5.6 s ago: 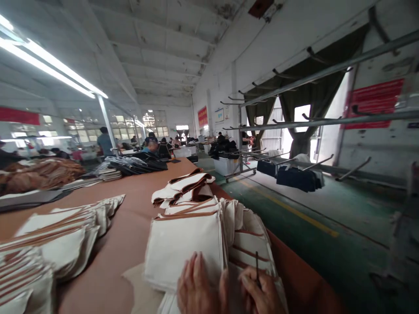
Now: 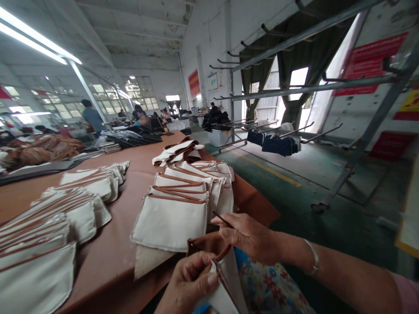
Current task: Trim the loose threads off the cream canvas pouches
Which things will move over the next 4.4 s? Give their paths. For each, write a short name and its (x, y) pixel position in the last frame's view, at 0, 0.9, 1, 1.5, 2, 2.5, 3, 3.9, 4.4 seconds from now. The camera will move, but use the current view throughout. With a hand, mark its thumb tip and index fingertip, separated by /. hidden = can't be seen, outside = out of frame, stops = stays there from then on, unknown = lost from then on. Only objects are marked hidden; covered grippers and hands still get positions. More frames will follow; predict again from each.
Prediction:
cream canvas pouch with brown trim: (221, 279) (222, 272) (221, 273) (216, 283) (219, 281) (221, 285) (233, 290) (224, 292) (229, 304)
red-handled pliers: hidden (255, 275) (255, 276) (254, 287) (247, 284) (249, 288) (256, 244) (250, 295) (293, 211)
left hand: (218, 276)/(219, 268) (226, 263)/(221, 262) (227, 264)/(221, 265) (236, 286)/(221, 294) (232, 283)/(225, 277) (230, 287)/(229, 282) (254, 302)/(249, 300) (232, 291)/(229, 292) outside
right hand: (223, 235)/(218, 235) (238, 261)/(248, 291) (238, 264)/(250, 295) (239, 277)/(246, 308) (243, 286)/(257, 313) (244, 284)/(251, 308) (236, 238)/(246, 263) (246, 294)/outside (266, 196)/(269, 209)

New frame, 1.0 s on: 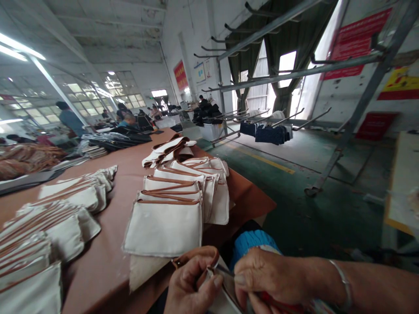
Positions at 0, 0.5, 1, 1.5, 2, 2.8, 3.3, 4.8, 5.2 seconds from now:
cream canvas pouch with brown trim: (216, 288) (211, 301) (213, 299) (216, 302) (230, 305) (221, 306) outside (199, 280) (201, 285)
red-handled pliers: (252, 290) (252, 303) (244, 302) (247, 301) (251, 256) (248, 309) (290, 214) hidden hidden
left hand: (221, 278)/(215, 277) (233, 301)/(217, 312) (227, 300)/(220, 292) (226, 302)/(225, 298) outside/(248, 313) (230, 303)/(226, 305) outside (190, 265)/(186, 258) (190, 265)/(190, 269)
right hand: (233, 280)/(248, 311) (234, 293)/outside (239, 306)/outside (242, 296)/outside (228, 251)/(241, 279) (245, 308)/outside (259, 199)/(263, 214) (199, 247)/(201, 249) (200, 251)/(201, 252)

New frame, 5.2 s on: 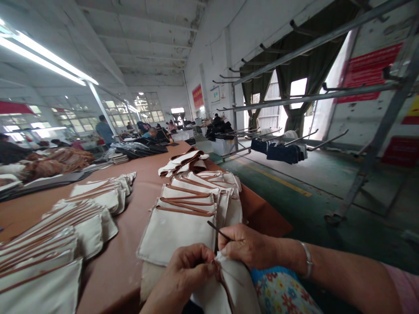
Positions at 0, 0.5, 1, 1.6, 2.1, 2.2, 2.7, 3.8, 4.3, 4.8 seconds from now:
cream canvas pouch with brown trim: (228, 288) (231, 290) (234, 294) (231, 305) (238, 310) (238, 311) (244, 306) (248, 305) (210, 278) (233, 274)
thin black thread tool: (221, 232) (224, 232) (230, 238) (239, 266) (249, 297) (249, 290) (230, 248) (250, 239) (238, 244) (255, 228)
left hand: (218, 267)/(216, 272) (212, 262)/(216, 268) (214, 262)/(218, 275) (224, 261)/(211, 287) (226, 274)/(227, 297) (221, 275)/(224, 294) (223, 274)/(222, 291) (236, 309)/(227, 311) unknown
right hand: (226, 255)/(227, 256) (223, 261)/(221, 258) (225, 265)/(220, 264) (237, 278)/(229, 281) (238, 282)/(234, 283) (242, 283)/(235, 283) (232, 279)/(234, 280) (248, 281)/(252, 280) (237, 277)/(229, 263) (250, 256)/(251, 250)

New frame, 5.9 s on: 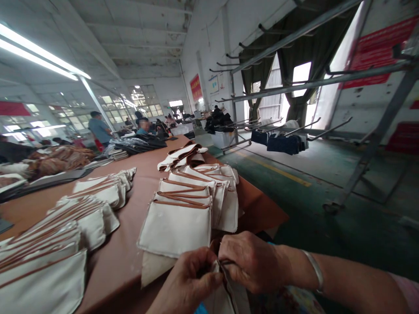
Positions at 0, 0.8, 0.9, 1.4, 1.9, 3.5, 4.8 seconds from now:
cream canvas pouch with brown trim: (227, 295) (234, 300) (235, 299) (238, 298) (241, 299) (239, 312) hidden
thin black thread tool: (227, 262) (229, 242) (228, 244) (230, 233) (230, 237) (240, 237) (157, 269)
left hand: (226, 273)/(220, 278) (225, 275)/(220, 284) (226, 276)/(219, 287) (226, 274)/(219, 287) (228, 269)/(218, 283) (223, 274)/(223, 291) unknown
right hand: (227, 272)/(226, 274) (231, 287)/(226, 269) (231, 288)/(227, 274) (226, 265)/(225, 266) (228, 270)/(225, 265) (232, 265)/(227, 265) outside

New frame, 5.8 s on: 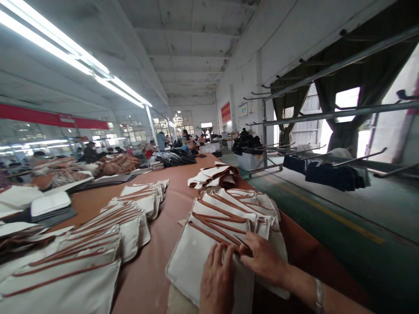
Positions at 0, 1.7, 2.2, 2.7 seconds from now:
cream canvas pouch with brown trim: (206, 266) (221, 271) stops
cream canvas pouch with brown trim: (65, 292) hidden hidden outside
thin black thread tool: hidden hidden (242, 234) (294, 295)
right hand: (247, 257)/(245, 257) (241, 280)/(231, 266) (240, 259)/(232, 252) outside

